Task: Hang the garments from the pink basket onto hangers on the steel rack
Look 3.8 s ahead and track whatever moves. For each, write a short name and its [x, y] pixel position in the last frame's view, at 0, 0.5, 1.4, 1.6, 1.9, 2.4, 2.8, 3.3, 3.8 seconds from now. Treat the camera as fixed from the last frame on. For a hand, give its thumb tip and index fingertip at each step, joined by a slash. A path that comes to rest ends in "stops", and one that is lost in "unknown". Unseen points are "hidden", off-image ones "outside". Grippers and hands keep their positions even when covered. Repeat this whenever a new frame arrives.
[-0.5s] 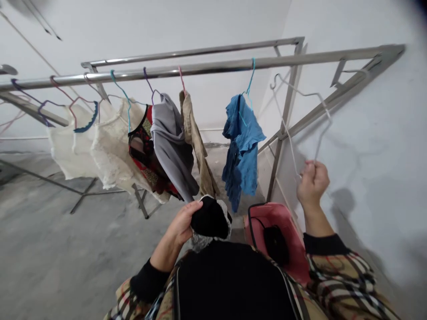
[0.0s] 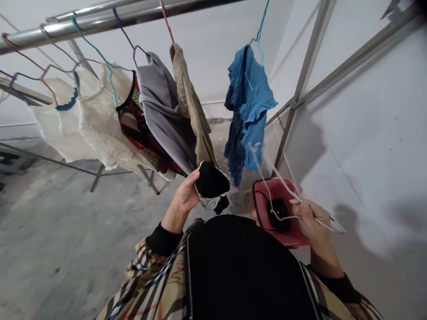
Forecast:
black top with white lace collar: [213, 186] [218, 190] [216, 197] [218, 196] [223, 198] [221, 198] [220, 195] [225, 196] [218, 194]
white wire hanger: [284, 196] [248, 204] [243, 186] [245, 186] [247, 195] [225, 189] [224, 187] [231, 192] [216, 188]
left hand: [202, 172]/[206, 167] [221, 192]/[225, 174] [209, 191]/[214, 181] [211, 192]/[216, 181] [211, 198]/[216, 188] [193, 196]/[194, 186] [191, 195]/[193, 185] [193, 202]/[196, 191] [190, 197]/[190, 189]
right hand: [298, 203]/[288, 202] [250, 202]/[251, 210] unknown

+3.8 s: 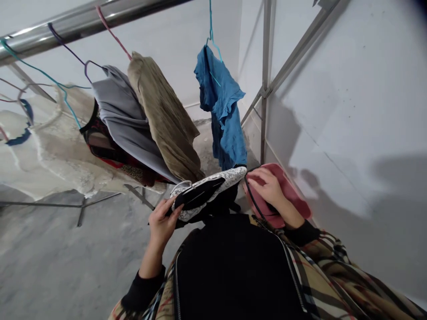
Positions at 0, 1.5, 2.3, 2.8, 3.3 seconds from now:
black top with white lace collar: [208, 195] [212, 210] [216, 196] [233, 192] [297, 182]
white wire hanger: [204, 188] [216, 204] [216, 185] [235, 179] [299, 153]
right hand: [248, 180]/[245, 175] [251, 194]/[247, 194] [252, 187]/[249, 188] [274, 186]/[274, 189] [340, 165]/[341, 166]

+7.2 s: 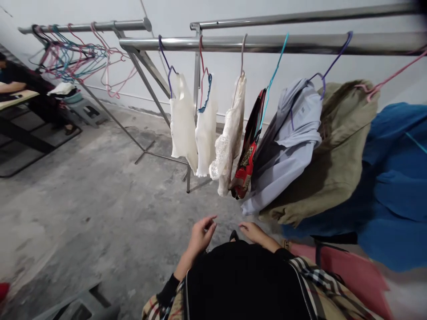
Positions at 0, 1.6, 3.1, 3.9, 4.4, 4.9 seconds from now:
plain cream sleeveless top: [182, 124] [182, 124] [182, 124] [177, 135] [174, 143] [165, 136]
left hand: [214, 222]/[215, 215] [221, 178]/[224, 177] [236, 191]/[238, 175] unknown
right hand: [241, 226]/[237, 224] [239, 176]/[237, 172] [245, 181]/[243, 177] [245, 201]/[247, 196] [237, 204]/[237, 200] [235, 204]/[234, 200]

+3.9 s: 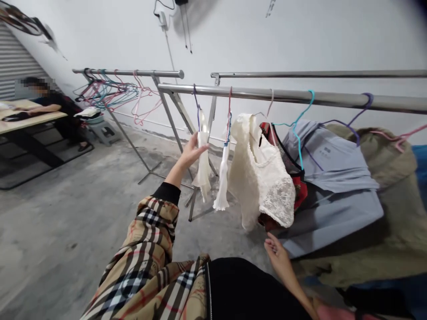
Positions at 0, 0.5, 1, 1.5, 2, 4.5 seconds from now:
plain cream sleeveless top: [200, 164] [196, 173] [188, 165] [194, 164] [203, 224] hidden
white top with blue neckline: [223, 173] [223, 173] [223, 173] [223, 173] [223, 173] [237, 166]
right hand: [266, 242]/[266, 235] [256, 246]/[254, 239] [253, 245]/[250, 239] [254, 247]/[250, 242] [244, 241]/[241, 226] [288, 260]/[284, 249]

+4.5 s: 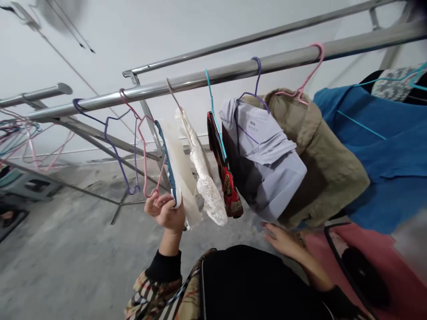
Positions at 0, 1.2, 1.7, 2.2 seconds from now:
white top with blue neckline: [179, 178] hidden outside hidden
cream lace top: [204, 173] hidden [213, 170] [197, 171]

